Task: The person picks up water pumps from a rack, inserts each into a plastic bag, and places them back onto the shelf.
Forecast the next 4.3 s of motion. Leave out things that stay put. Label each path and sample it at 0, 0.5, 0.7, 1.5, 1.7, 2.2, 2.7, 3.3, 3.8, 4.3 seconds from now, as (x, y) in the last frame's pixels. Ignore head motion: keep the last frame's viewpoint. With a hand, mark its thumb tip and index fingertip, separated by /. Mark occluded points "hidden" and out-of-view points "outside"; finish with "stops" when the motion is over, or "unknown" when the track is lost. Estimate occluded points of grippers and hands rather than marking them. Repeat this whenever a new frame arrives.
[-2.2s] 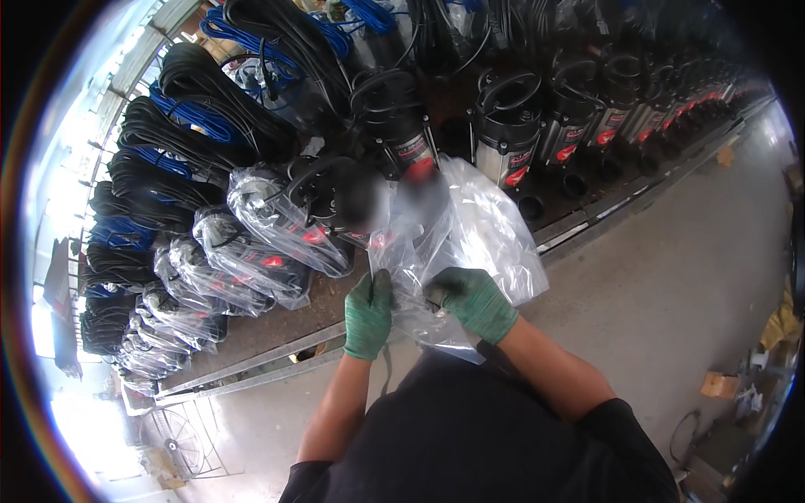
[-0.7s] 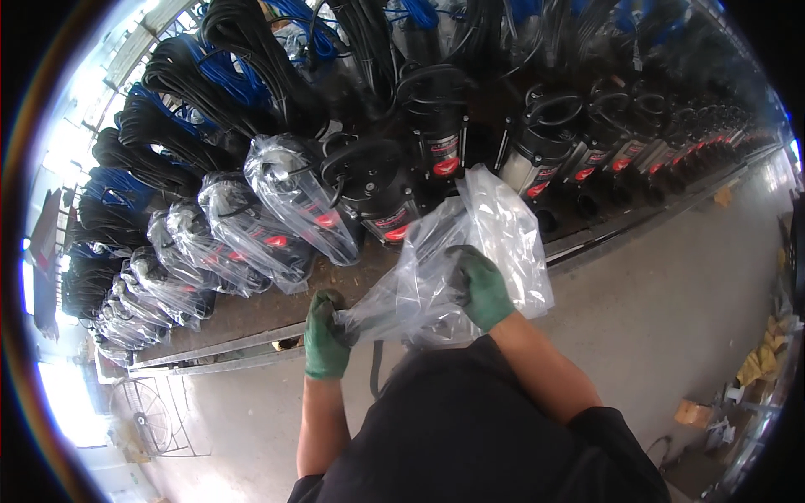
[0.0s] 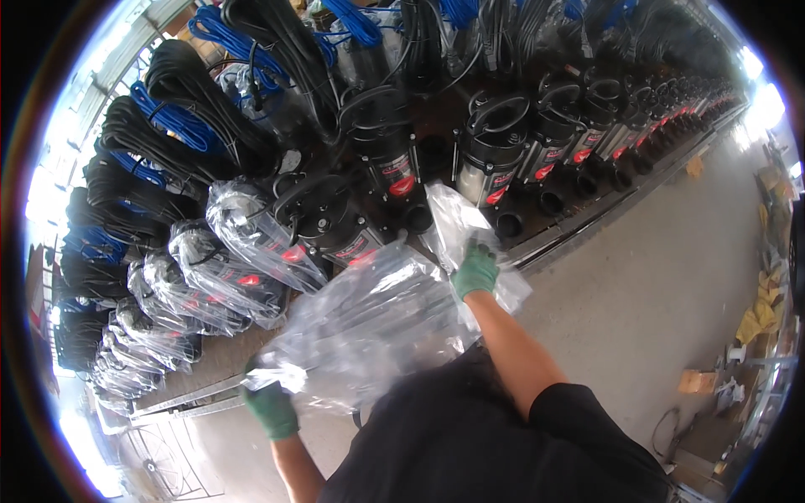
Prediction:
single clear plastic bag: (365, 327) (315, 307) (351, 309) (468, 286) (449, 298) (450, 289) (473, 287) (477, 243) (410, 330) (407, 351)
bundle of clear plastic bags: (472, 245) (509, 268) (687, 201) (601, 187) (594, 204) (604, 193) (591, 174) (607, 169) stops
left hand: (260, 373)/(263, 357) (222, 365)/(229, 364) (228, 348)/(235, 349) (420, 308)/(405, 296) (406, 333)/(391, 319) (415, 321)/(399, 304) (432, 310)/(418, 313) (453, 277)/(439, 277) (365, 416)/(352, 402) (336, 388)/(360, 378)
right hand: (458, 270)/(481, 235) (528, 303)/(548, 279) (659, 251)/(675, 240) (595, 160)/(593, 159) (587, 174)/(584, 170) (606, 182)/(630, 163) (583, 154)/(612, 146) (539, 253)/(530, 202) (422, 326)/(403, 305) (423, 337)/(416, 336)

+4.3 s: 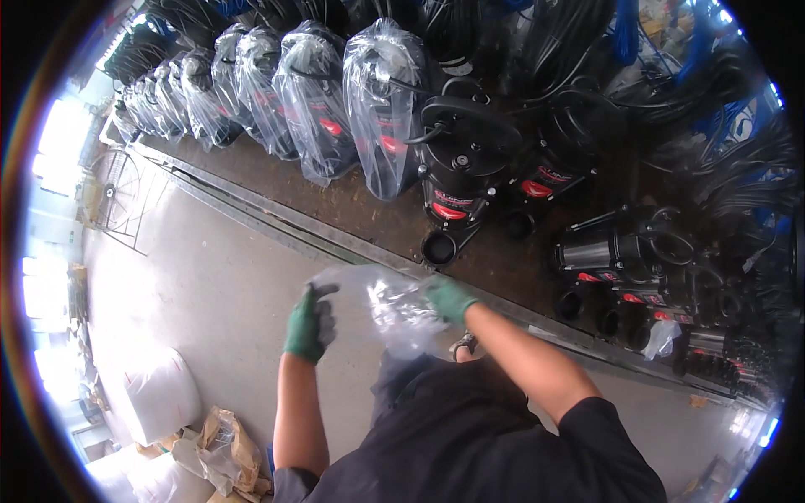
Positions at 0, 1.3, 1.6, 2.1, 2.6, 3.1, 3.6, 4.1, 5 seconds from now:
single clear plastic bag: (392, 308) (460, 298) (443, 308) (427, 298) (426, 288) (437, 307) (445, 282) (465, 276) (438, 286)
black water pump with red label: (463, 166) (447, 163) (441, 221) (470, 239) (458, 251) (472, 290) (501, 268) (480, 206) (514, 238)
left hand: (307, 284)/(335, 295) (426, 212)/(429, 203) (416, 215)/(421, 217) (433, 216)/(444, 221) (432, 198)/(437, 205) (487, 248)/(491, 246) (518, 216)/(528, 214) (455, 192)/(455, 158) (515, 228)/(534, 199)
right hand: (414, 307)/(409, 300) (447, 133)/(445, 98) (448, 264)/(442, 231) (453, 294)/(460, 255) (469, 313)/(463, 278) (493, 357)/(475, 336) (497, 376)/(455, 353) (489, 209)/(499, 202) (462, 294)/(473, 282)

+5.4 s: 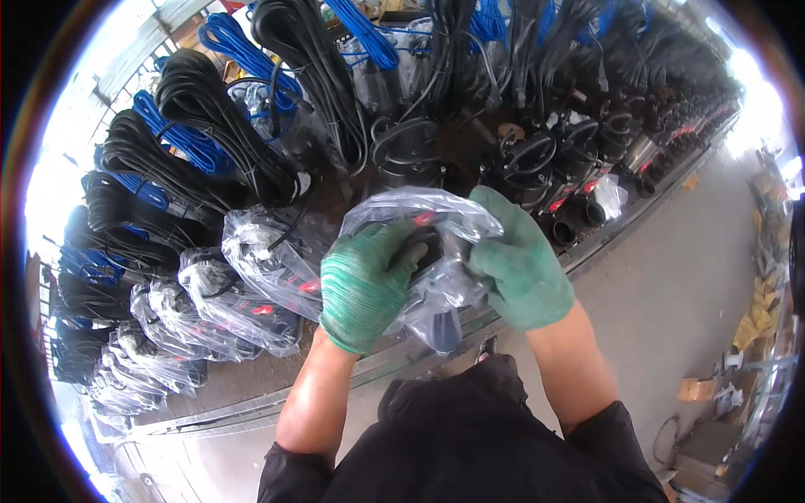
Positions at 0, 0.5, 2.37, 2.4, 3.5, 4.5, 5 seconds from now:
single clear plastic bag: (434, 270) (403, 270) (407, 297) (411, 296) (432, 272) (376, 234) (383, 234)
black water pump with red label: (425, 264) (399, 257) (408, 301) (410, 300) (420, 271) (367, 230) (378, 231)
black water pump with red label: (410, 158) (410, 158) (410, 158) (410, 158) (410, 158) (423, 192) (448, 235)
left hand: (416, 252)/(415, 232) (363, 236)/(346, 210) (427, 307)/(398, 244) (427, 303)/(406, 246) (378, 266)/(389, 244) (305, 196)/(312, 174) (318, 185)/(317, 168)
right hand: (470, 251)/(451, 220) (456, 282)/(445, 248) (433, 270)/(410, 265) (436, 274)/(416, 266) (447, 328)/(455, 311) (451, 292)/(450, 285) (494, 325)/(487, 311)

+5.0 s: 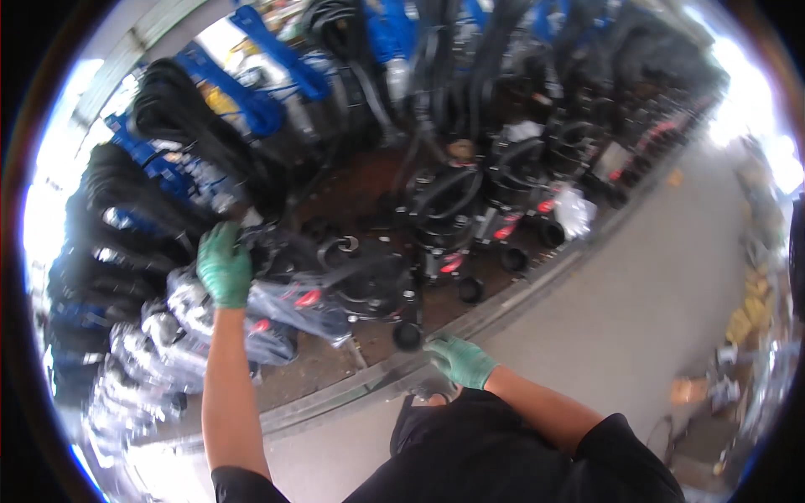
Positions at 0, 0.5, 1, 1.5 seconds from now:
single clear plastic bag: (292, 292) (302, 303) (296, 266) (296, 266)
bundle of clear plastic bags: (572, 211) (572, 211) (591, 190) (617, 218)
black water pump with red label: (289, 287) (295, 297) (297, 269) (297, 269)
left hand: (239, 242)/(236, 226) (237, 266)/(220, 231) (389, 367)/(385, 354) (541, 272)/(532, 262)
right hand: (436, 359)/(429, 344) (576, 237)/(580, 228) (592, 148)/(590, 143) (579, 294)/(575, 284)

